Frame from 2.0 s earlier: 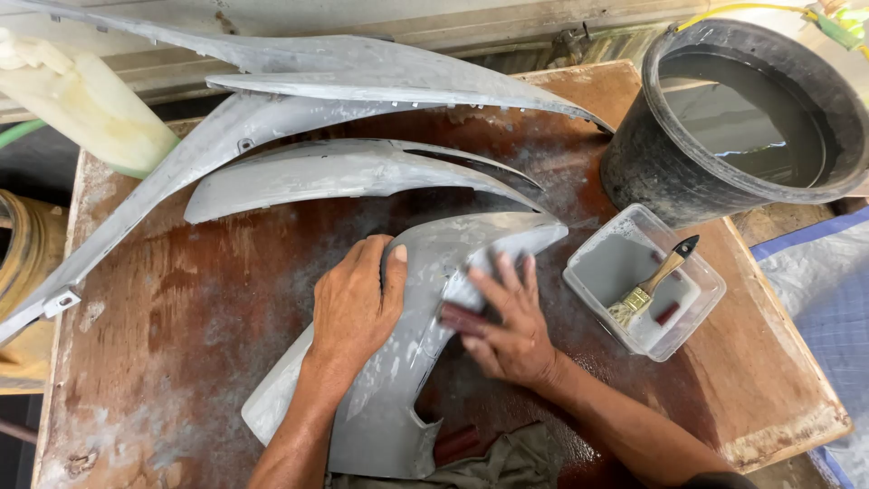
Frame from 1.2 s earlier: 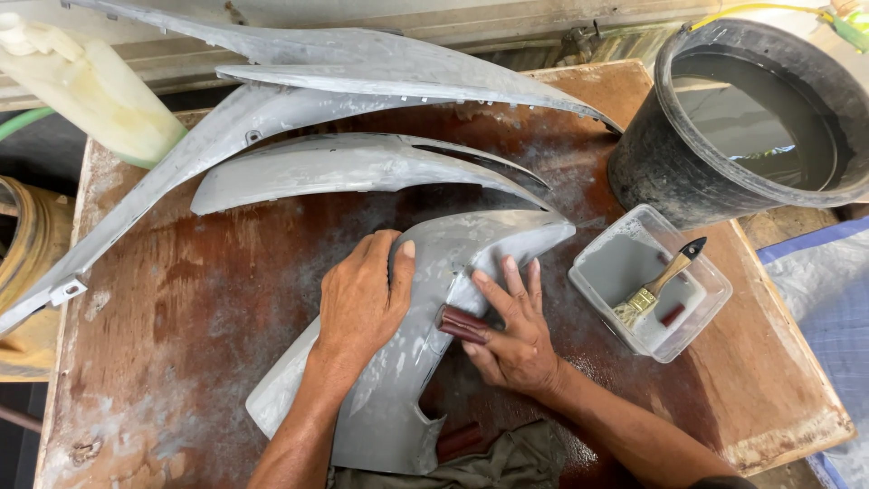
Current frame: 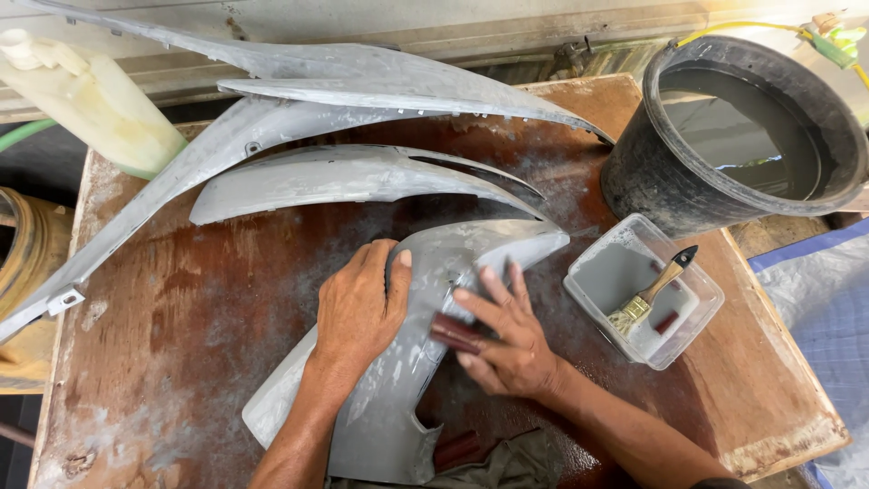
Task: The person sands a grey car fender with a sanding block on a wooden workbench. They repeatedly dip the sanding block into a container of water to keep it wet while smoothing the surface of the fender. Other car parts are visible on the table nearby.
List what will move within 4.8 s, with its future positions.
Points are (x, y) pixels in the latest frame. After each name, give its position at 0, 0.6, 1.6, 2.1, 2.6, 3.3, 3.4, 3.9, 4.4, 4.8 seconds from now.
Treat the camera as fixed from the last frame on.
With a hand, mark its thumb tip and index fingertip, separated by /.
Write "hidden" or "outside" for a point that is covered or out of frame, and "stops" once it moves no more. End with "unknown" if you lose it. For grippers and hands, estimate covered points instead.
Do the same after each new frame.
dark red sanding block: (458, 334) (468, 302) (440, 354) (475, 303) (517, 260) (520, 257) (551, 244) (548, 235) (529, 235) (507, 231)
right hand: (459, 353)/(440, 335) (471, 320)/(460, 303) (445, 366)/(431, 358) (472, 322)/(455, 296) (511, 283)/(508, 239) (501, 285)/(510, 239) (527, 272)/(540, 238) (540, 250)/(529, 253) (522, 248)/(519, 259) (501, 245)/(496, 255)

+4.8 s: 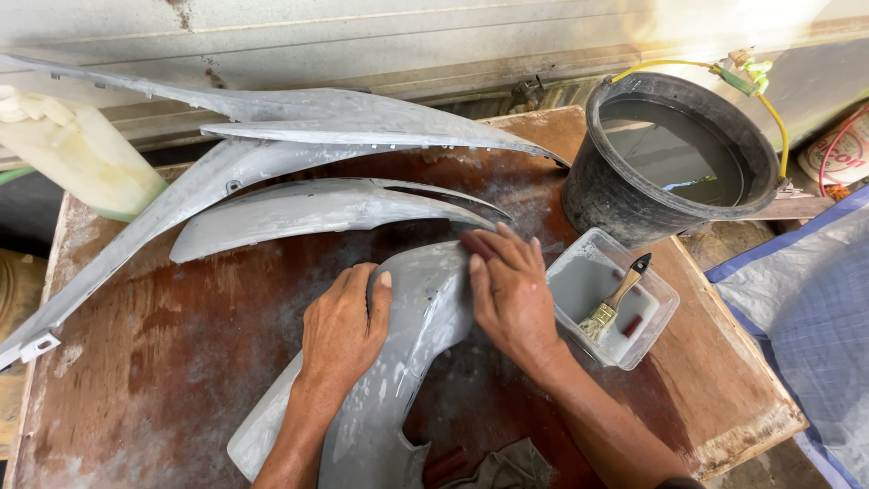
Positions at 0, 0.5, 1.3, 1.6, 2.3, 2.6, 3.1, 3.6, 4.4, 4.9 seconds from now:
dark red sanding block: (478, 246) (470, 244) (532, 243) (479, 245) (482, 250) (467, 263) (482, 255) (456, 267) (427, 263) (491, 239)
right hand: (473, 259)/(470, 270) (468, 254)/(468, 274) (540, 248)/(524, 258) (473, 263)/(471, 264) (482, 263)/(477, 274) (467, 277)/(464, 293) (480, 267)/(473, 279) (457, 278)/(451, 288) (426, 280)/(430, 292) (492, 247)/(483, 256)

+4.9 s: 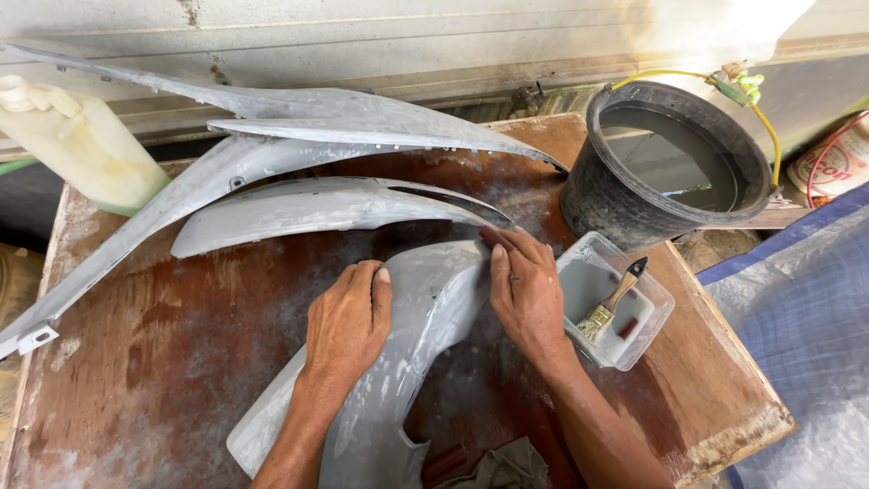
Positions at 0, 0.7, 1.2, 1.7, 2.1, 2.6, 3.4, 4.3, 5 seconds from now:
grey fender panel with a pointed tip: (386, 372) (386, 362) (364, 351) (364, 351) (364, 351) (364, 351) (383, 360) (387, 373) (388, 374)
dark red sanding block: (494, 240) (492, 246) (584, 271) hidden hidden hidden (517, 248) (472, 257) (449, 260)
left hand: (379, 272)/(381, 269) (397, 278)/(392, 249) (520, 317)/(519, 282) (581, 312)/(564, 307) (583, 312)/(563, 308) (585, 312)/(561, 313) (425, 260)/(421, 236) (397, 263)/(401, 255) (388, 270)/(397, 258)
right hand: (496, 248)/(486, 257) (492, 259)/(487, 270) (580, 279)/(585, 293) (580, 308)/(574, 294) (573, 298)/(577, 300) (570, 299)/(576, 304) (516, 265)/(514, 275) (467, 269)/(463, 268) (449, 275)/(450, 287)

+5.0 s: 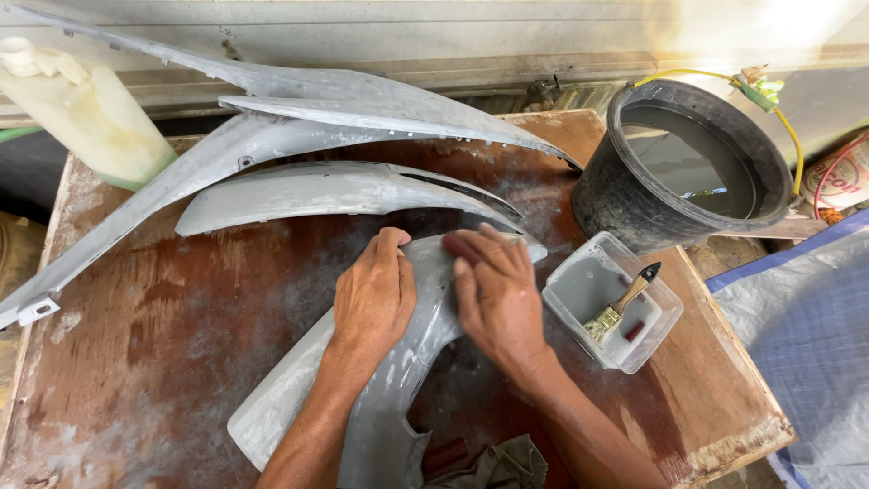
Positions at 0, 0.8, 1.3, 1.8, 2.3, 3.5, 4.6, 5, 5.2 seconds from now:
grey fender panel with a pointed tip: (391, 361) (392, 359) (391, 361) (386, 361) (381, 350) stops
dark red sanding block: (459, 249) (428, 240) (436, 236) (509, 237) (554, 244) (519, 264) (446, 340) (445, 341) (457, 318)
left hand: (396, 256)/(406, 244) (390, 265)/(387, 224) (393, 266)/(388, 223) (424, 252)/(425, 234) stops
right hand: (458, 264)/(458, 276) (427, 257)/(431, 270) (432, 255)/(439, 267) (506, 244)/(496, 251) (549, 247)/(541, 268) (505, 290)/(517, 247) (449, 351)/(432, 327) (445, 356)/(429, 335) (457, 336)/(439, 307)

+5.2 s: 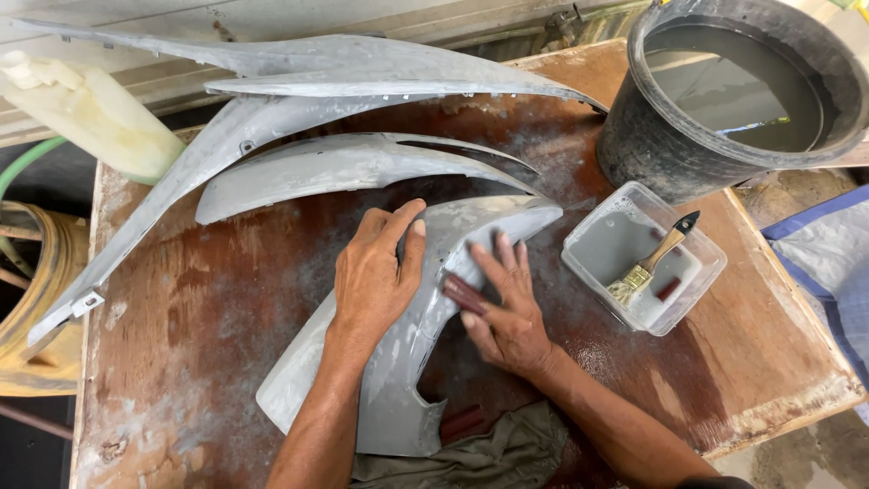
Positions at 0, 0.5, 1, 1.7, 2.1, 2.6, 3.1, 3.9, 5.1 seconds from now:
dark red sanding block: (464, 295) (452, 321) (472, 281) (472, 274) (480, 260) (505, 241) (546, 224) (483, 274) (460, 313)
right hand: (464, 314)/(445, 284) (454, 338)/(435, 317) (471, 296)/(453, 273) (470, 291)/(454, 263) (475, 279)/(461, 244) (491, 268)/(498, 217) (516, 258)/(550, 208) (496, 289)/(470, 261) (481, 311)/(443, 300)

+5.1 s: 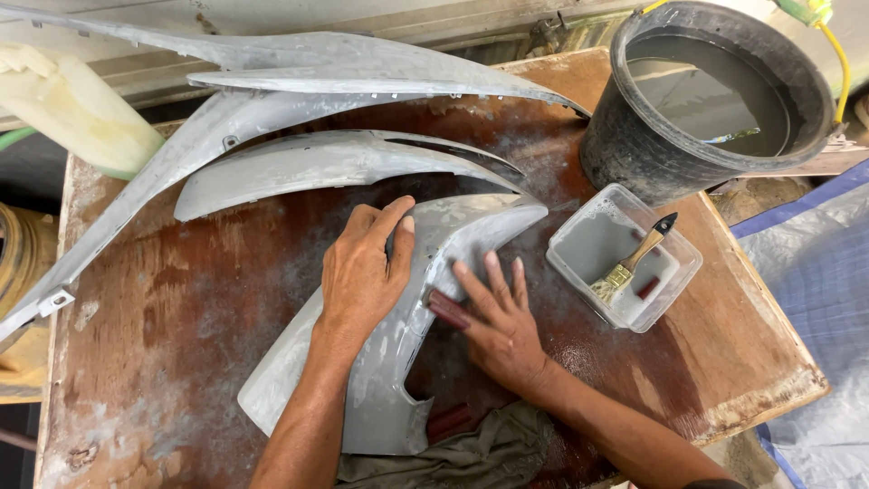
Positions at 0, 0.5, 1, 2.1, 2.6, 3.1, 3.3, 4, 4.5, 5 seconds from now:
dark red sanding block: (449, 310) (441, 325) (419, 380) (423, 374) (425, 410) (429, 399) (437, 406) (443, 404) (422, 377) (433, 338)
right hand: (470, 309)/(433, 296) (454, 335)/(427, 320) (422, 392)/(410, 378) (425, 385)/(410, 370) (437, 417)/(417, 406) (434, 421)/(413, 397) (441, 427)/(425, 406) (443, 424)/(439, 416) (424, 390)/(416, 371) (434, 348)/(421, 329)

